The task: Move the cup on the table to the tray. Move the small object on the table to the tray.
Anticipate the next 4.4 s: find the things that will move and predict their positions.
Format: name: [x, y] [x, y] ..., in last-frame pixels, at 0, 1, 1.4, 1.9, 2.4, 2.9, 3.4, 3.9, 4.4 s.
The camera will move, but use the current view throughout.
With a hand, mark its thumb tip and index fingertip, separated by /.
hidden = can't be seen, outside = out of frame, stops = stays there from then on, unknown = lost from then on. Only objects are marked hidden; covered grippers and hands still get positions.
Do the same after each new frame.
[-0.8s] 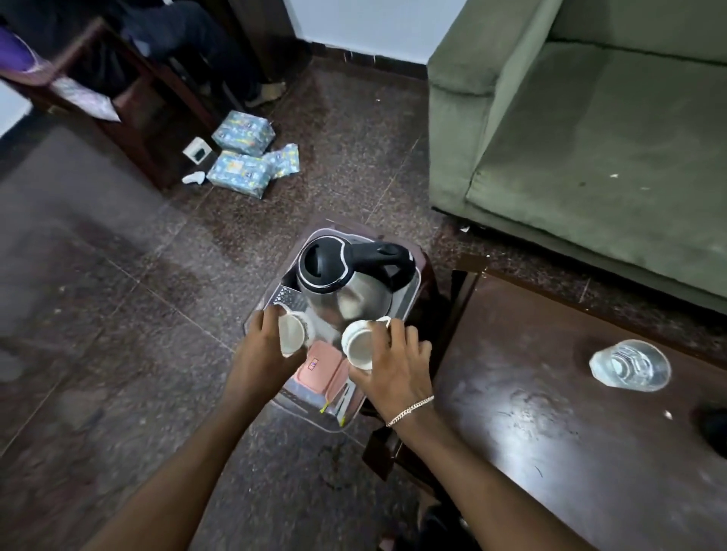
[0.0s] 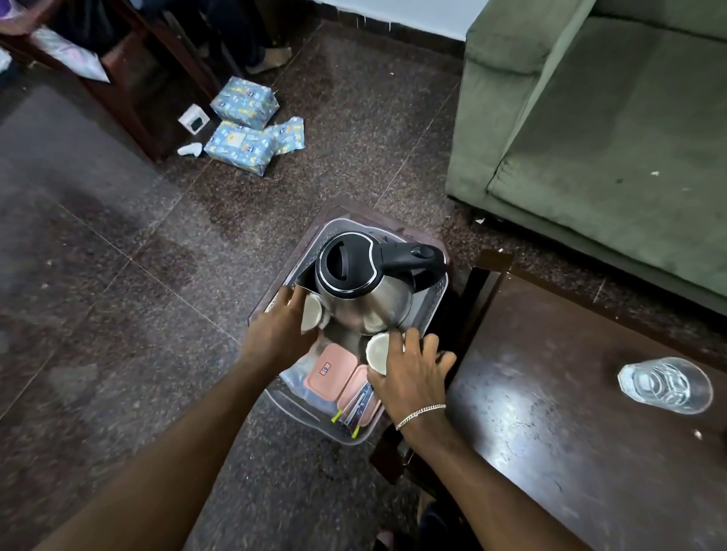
left hand: [321, 333]/[307, 290] [325, 336]/[315, 302] [326, 344]/[308, 308] [332, 341]/[309, 310] [321, 355]/[298, 321] [533, 438]/[521, 376] outside outside outside
right hand: [369, 373]/[396, 348] [365, 374]/[396, 340] [367, 371]/[401, 335] [366, 372]/[399, 335] [386, 377]/[414, 339] [566, 460]/[605, 418] outside outside outside

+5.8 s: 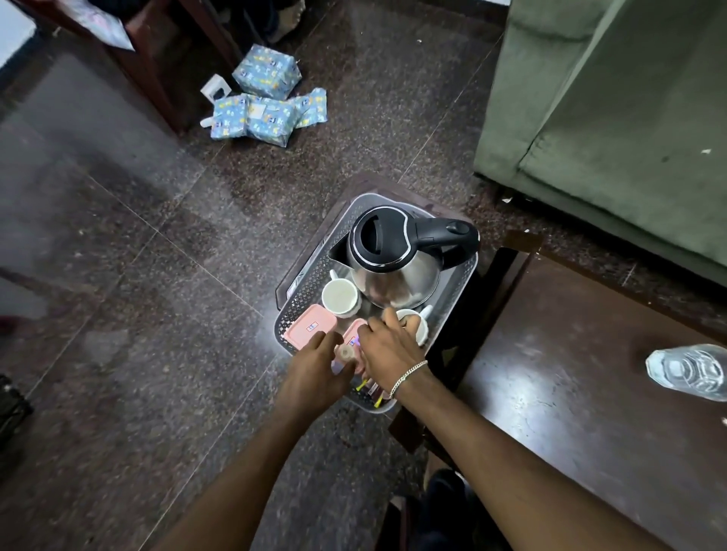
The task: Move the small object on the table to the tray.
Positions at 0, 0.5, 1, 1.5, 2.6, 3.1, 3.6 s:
small blue stapler: outside outside outside outside [658, 440] [425, 331] [309, 334]
left hand: [351, 366]/[342, 346] [344, 354]/[317, 344] [484, 389]/[454, 356] outside [676, 445]/[685, 437] [414, 333]/[409, 314] [303, 339]/[298, 320]
right hand: [361, 348]/[366, 338] [401, 364]/[408, 343] [693, 472]/[708, 446] outside [707, 461]/[716, 446] [433, 352]/[422, 321] [311, 336]/[296, 325]

